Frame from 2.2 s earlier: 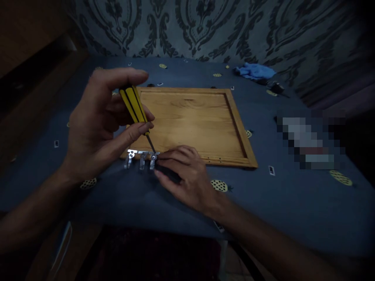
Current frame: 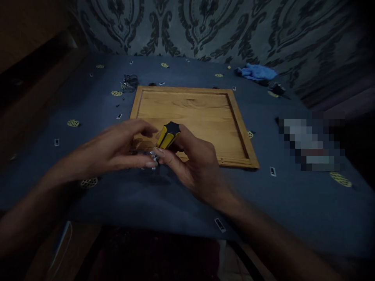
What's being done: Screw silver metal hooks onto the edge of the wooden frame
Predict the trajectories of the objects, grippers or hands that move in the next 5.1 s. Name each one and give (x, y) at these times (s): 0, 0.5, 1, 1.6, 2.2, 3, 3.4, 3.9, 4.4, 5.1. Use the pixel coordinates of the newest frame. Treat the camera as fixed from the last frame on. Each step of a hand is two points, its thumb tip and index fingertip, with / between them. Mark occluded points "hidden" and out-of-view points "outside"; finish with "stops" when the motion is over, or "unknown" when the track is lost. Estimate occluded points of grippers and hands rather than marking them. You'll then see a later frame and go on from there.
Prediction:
yellow and black screwdriver: (166, 138) (165, 136) (158, 132) (154, 130) (155, 130) (155, 126) (157, 127) (156, 126) (152, 126) (150, 123)
left hand: (159, 163)/(158, 139) (197, 137)/(191, 143) (173, 134)/(174, 120) (166, 133)/(168, 119) (170, 132)/(174, 118) (161, 126)/(175, 102) (165, 133)/(179, 100) (167, 134)/(181, 96) (160, 126)/(180, 96) (164, 127)/(172, 97)
right hand: (154, 149)/(158, 148) (158, 148)/(159, 156) (159, 174)/(158, 159) (161, 172)/(151, 163) (161, 171)/(152, 168) stops

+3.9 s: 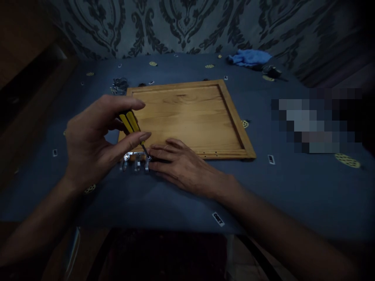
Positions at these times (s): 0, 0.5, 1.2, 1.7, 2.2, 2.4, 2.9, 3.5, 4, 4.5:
yellow and black screwdriver: (134, 129) (129, 129) (129, 126) (130, 129) (137, 141) (137, 140) (131, 134) (132, 133) (133, 131) (127, 127)
left hand: (149, 135)/(149, 97) (141, 128)/(148, 97) (144, 129)/(146, 98) (149, 136)/(144, 100) (150, 146)/(155, 114) (153, 148)/(154, 116) (148, 144)/(147, 117) (146, 143)/(151, 107) (148, 143)/(155, 107) (141, 139)/(146, 98)

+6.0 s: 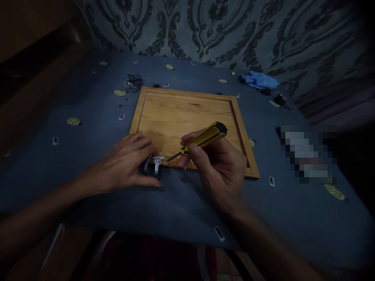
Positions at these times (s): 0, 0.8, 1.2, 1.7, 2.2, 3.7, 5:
yellow and black screwdriver: (199, 140) (189, 142) (186, 142) (168, 141) hidden hidden (165, 145)
left hand: (164, 186)/(158, 157) (165, 178)/(156, 161) (164, 178)/(156, 161) (163, 175)/(157, 159) (166, 177)/(157, 168) (164, 179)/(161, 158) (165, 154)/(161, 127)
right hand: (185, 143)/(183, 144) (175, 146)/(175, 149) (173, 146)/(173, 148) (147, 152)/(162, 152) (129, 130)/(141, 158) unknown

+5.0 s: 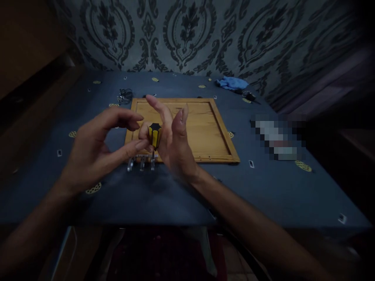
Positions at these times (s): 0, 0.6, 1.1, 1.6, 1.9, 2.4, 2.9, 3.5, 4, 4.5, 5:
yellow and black screwdriver: (154, 139) (155, 135) (155, 133) (157, 129) (145, 128) (145, 135) (150, 136) hidden hidden (150, 133) (154, 133)
left hand: (153, 143)/(149, 126) (166, 138)/(158, 132) (174, 121)/(159, 143) (185, 103)/(153, 140) (146, 75)/(146, 125) (148, 110)/(149, 130) (161, 114)/(153, 133) (177, 90)/(153, 135) (178, 109)/(149, 132) (173, 124)/(154, 134) (170, 132)/(160, 135)
right hand: (177, 101)/(143, 96) (145, 176)/(148, 152) (146, 170)/(151, 159) (145, 169)/(151, 158) (144, 173)/(151, 157) (144, 173)/(151, 156) (145, 173)/(151, 157) (147, 170)/(153, 160) (146, 170)/(151, 156) stops

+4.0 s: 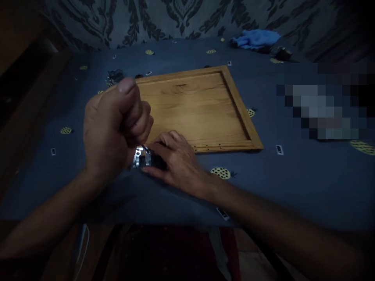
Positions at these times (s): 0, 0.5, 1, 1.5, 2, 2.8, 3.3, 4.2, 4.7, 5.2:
yellow and black screwdriver: hidden (118, 123) (129, 122) (127, 122) (129, 122) (133, 122) (117, 119) (123, 124) stops
left hand: (153, 78)/(118, 122) (149, 104)/(129, 124) (151, 118)/(141, 124) (155, 124)/(141, 125) (147, 125)/(141, 98) (149, 124)/(147, 113) (134, 111)/(136, 99) (143, 124)/(138, 117) (138, 121)/(137, 119) (140, 123)/(141, 118)

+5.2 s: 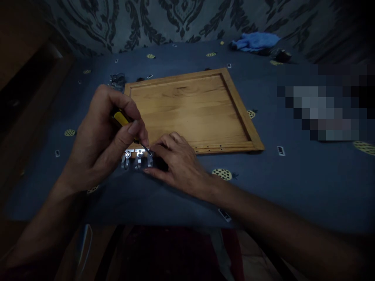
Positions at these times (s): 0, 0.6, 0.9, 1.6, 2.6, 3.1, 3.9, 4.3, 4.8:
yellow and black screwdriver: (128, 126) (131, 124) (103, 111) (122, 123) (126, 130) (125, 127) (127, 128) (126, 129) (99, 119)
left hand: (143, 125)/(143, 121) (147, 127)/(147, 125) (126, 99)/(113, 99) (139, 121)/(131, 112) (148, 134)/(139, 124) (144, 129)/(138, 121) (147, 126)/(140, 129) (146, 130)/(139, 129) (112, 100)/(100, 108)

